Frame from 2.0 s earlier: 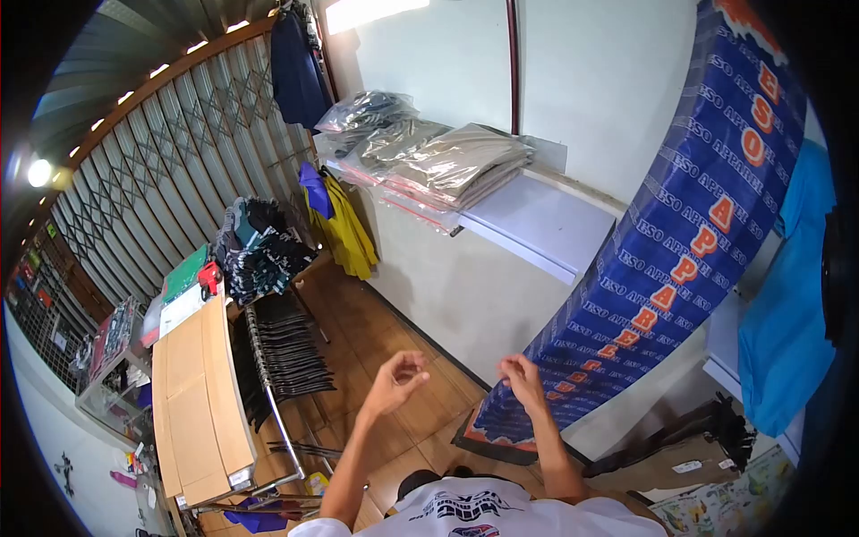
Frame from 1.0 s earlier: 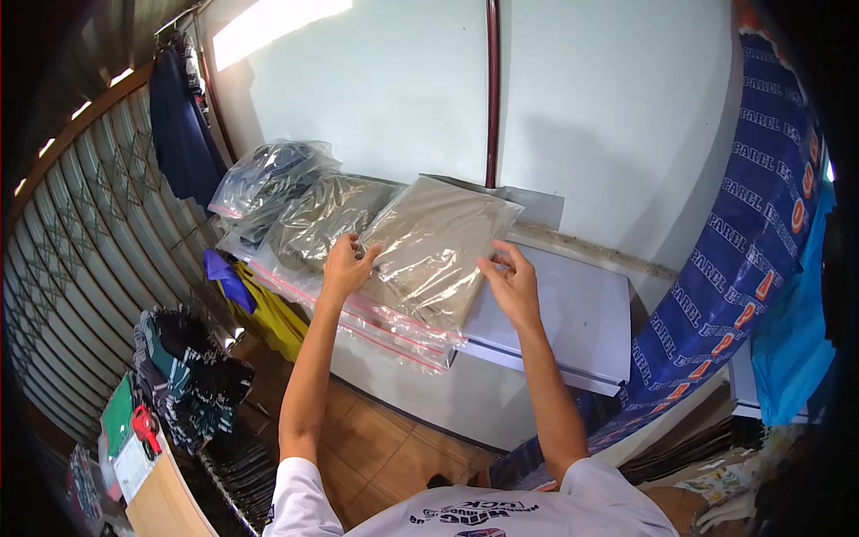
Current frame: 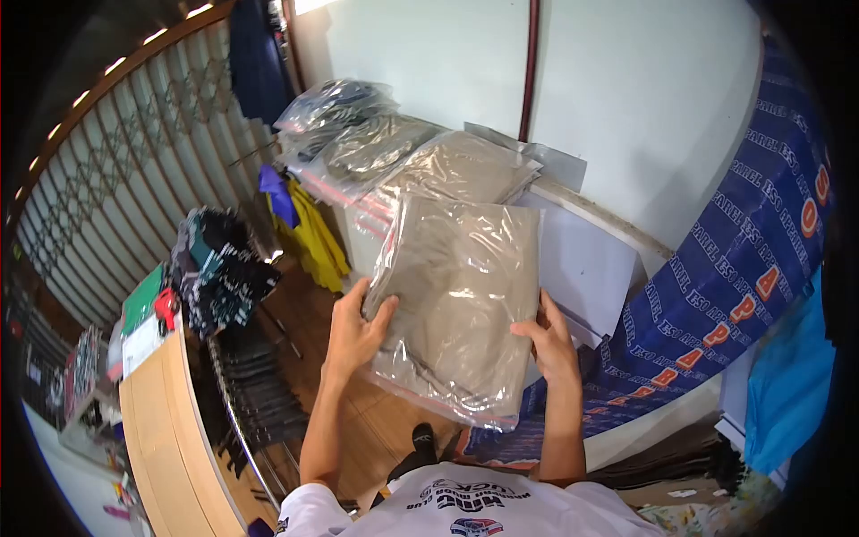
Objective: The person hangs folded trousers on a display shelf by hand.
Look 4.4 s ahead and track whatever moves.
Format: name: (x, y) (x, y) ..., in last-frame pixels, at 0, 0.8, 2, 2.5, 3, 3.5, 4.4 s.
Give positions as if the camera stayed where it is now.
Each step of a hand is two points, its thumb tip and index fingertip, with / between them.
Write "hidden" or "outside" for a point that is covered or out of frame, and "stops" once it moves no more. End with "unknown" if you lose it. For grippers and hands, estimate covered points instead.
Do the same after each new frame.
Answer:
beige trousers: (456, 303) outside outside (159, 496) (149, 465) (142, 472) (147, 474)
clear plastic bag: (454, 307) outside outside (148, 504) (135, 477) (127, 485) (134, 485)
left hand: (393, 301)/(383, 288) outside outside (175, 527)/(168, 515) (160, 494)/(155, 482) (155, 499)/(143, 491) (186, 512)/(185, 510)
right hand: (515, 329)/(521, 285) outside/(333, 507) outside/(214, 518) (198, 511)/(188, 487) (182, 480)/(182, 463) (197, 516)/(196, 501) (194, 508)/(197, 500)

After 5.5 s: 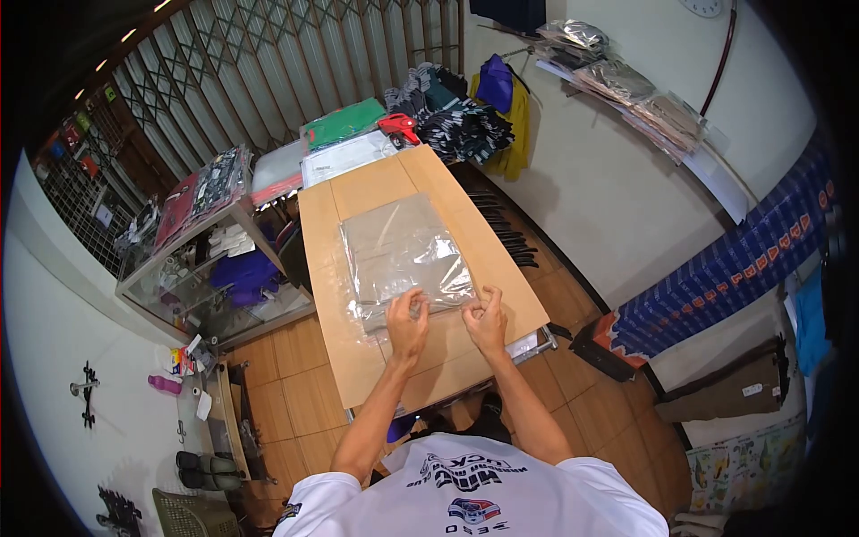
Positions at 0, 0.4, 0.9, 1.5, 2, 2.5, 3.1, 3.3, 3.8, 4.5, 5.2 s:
beige trousers: (404, 259) (404, 259) (404, 259) (404, 259) (404, 257) (409, 260) (421, 289) (425, 307) (425, 312) (416, 302) (410, 305)
clear plastic bag: (404, 263) (407, 264) (408, 263) (404, 261) (404, 260) (407, 263) (415, 278) (416, 281) (412, 281) (401, 249) (313, 198)
left hand: (426, 303)/(420, 291) (415, 326)/(411, 315) (394, 329)/(390, 319) (364, 301)/(355, 294) (383, 301)/(373, 289) (381, 251)/(362, 232) (384, 246)/(359, 230) (384, 244)/(360, 231) (352, 237)/(336, 238) (332, 157)/(336, 161) (176, 130)/(185, 124)
right hand: (467, 307)/(486, 287) (467, 307)/(486, 289) (467, 307)/(485, 289) (469, 308)/(486, 289) (426, 325)/(423, 310) (422, 315)/(421, 308) (435, 350)/(436, 347) (442, 374)/(443, 370) (435, 376)/(446, 362) (431, 371)/(444, 338) (432, 371)/(445, 340)

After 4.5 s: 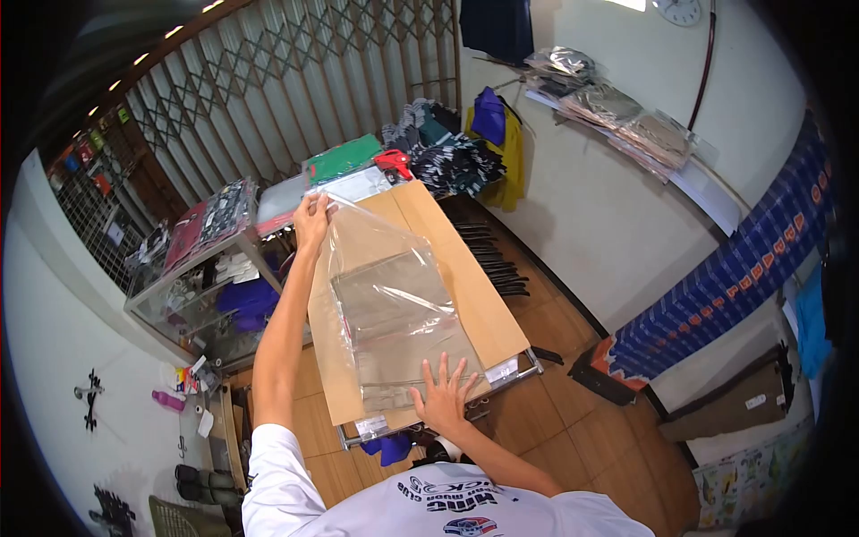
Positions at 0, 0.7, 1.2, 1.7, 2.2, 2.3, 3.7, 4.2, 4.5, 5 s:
beige trousers: (403, 329) (398, 332) (404, 331) (423, 329) stops
clear plastic bag: (387, 279) (301, 226) (170, 371) (221, 454) (220, 407) (217, 398) (257, 238) (283, 187) (286, 188) (290, 202)
left hand: (323, 195)/(327, 198) (185, 174)/(193, 168) (92, 414)/(99, 410) (144, 457)/(149, 456) (147, 396)/(149, 393) (145, 385)/(147, 381) (215, 215)/(213, 220) (246, 161)/(250, 160) (254, 158)/(255, 157) (263, 172)/(263, 171)
right hand: (413, 392)/(426, 362) (415, 392)/(428, 363) (406, 382)/(426, 356) (239, 437)/(241, 434) (215, 351)/(218, 356) (212, 340)/(215, 345) (254, 197)/(257, 201) (288, 138)/(291, 139) (281, 153)/(288, 144) (276, 212)/(279, 201)

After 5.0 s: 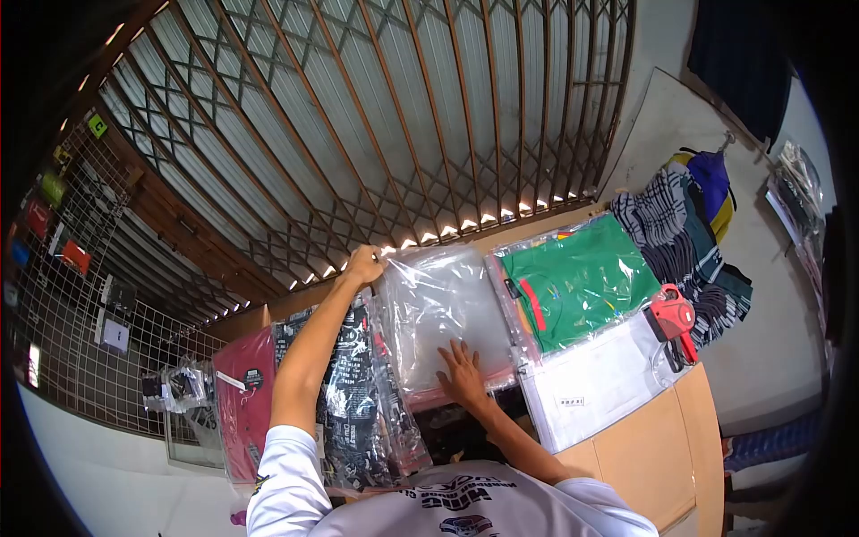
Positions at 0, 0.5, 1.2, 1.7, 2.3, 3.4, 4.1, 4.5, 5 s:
clear plastic bag: (443, 317) (443, 319) (449, 347) stops
left hand: (387, 263)/(380, 254) (412, 340)/(411, 314) (401, 520)/(403, 506) outside outside outside outside outside outside
right hand: (440, 373)/(444, 347) (443, 381)/(459, 351) (456, 470)/(467, 453) outside outside outside unknown

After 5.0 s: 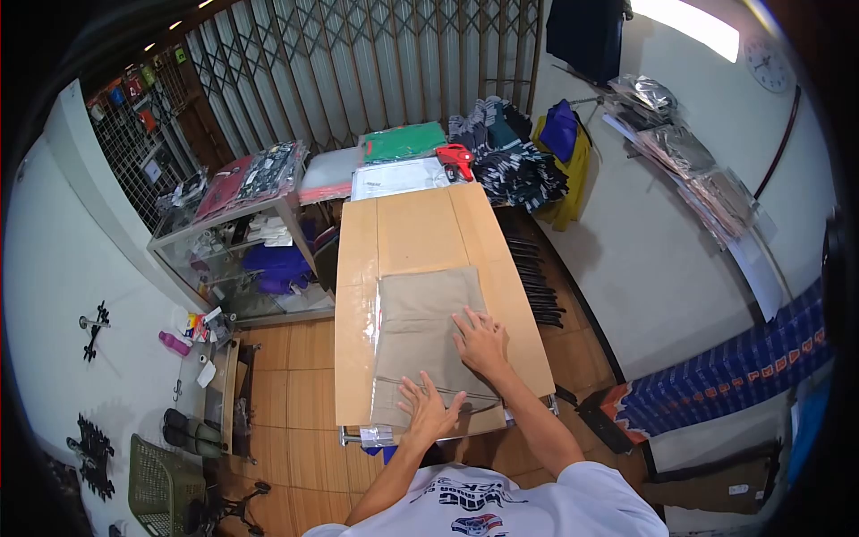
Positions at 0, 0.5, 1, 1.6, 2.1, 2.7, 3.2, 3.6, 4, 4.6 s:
beige trousers: (429, 346) (429, 319) (436, 309) (439, 302) (437, 339) (433, 346) (434, 351) (308, 366) stops
left hand: (464, 396)/(419, 376) (424, 338)/(396, 313) (419, 304)/(404, 280) (413, 289)/(411, 285) (408, 405)/(409, 404) (444, 395)/(422, 367) (445, 393)/(420, 366) (437, 431)/(418, 408) (304, 515)/(301, 506) (248, 534)/(245, 530)
right hand: (456, 338)/(457, 319) (456, 342)/(468, 324) (453, 360)/(454, 342) (451, 345)/(452, 329) (558, 378)/(557, 373) (461, 387)/(473, 359) (464, 386)/(474, 360) (460, 393)/(464, 367) (303, 466)/(292, 449) (244, 494)/(237, 489)

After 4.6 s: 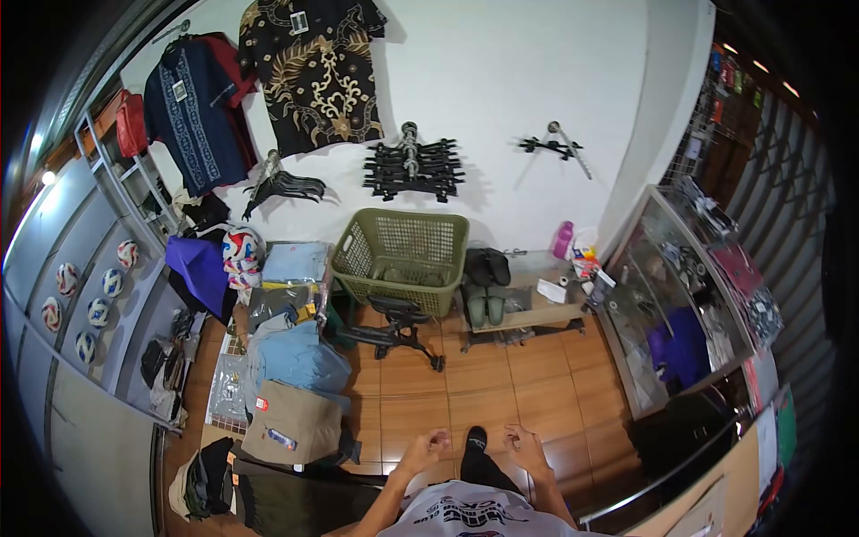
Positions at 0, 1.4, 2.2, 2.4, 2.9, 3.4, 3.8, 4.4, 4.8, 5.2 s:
black clip hanger: hidden (410, 190) (419, 223) (450, 294) (547, 463) outside outside outside outside (723, 519)
left hand: (447, 443)/(446, 432) (365, 192)/(357, 188) (377, 208)/(378, 208) (412, 268)/(411, 264) (534, 411)/(542, 403) (567, 513)/(579, 510) (627, 529)/(638, 517) (677, 512)/(677, 506) (706, 507)/(706, 499) (717, 496)/(725, 474)
right hand: (508, 439)/(509, 427) (456, 192)/(462, 196) (473, 239)/(473, 243) (495, 324)/(495, 327) (553, 523)/(553, 526) outside outside unknown

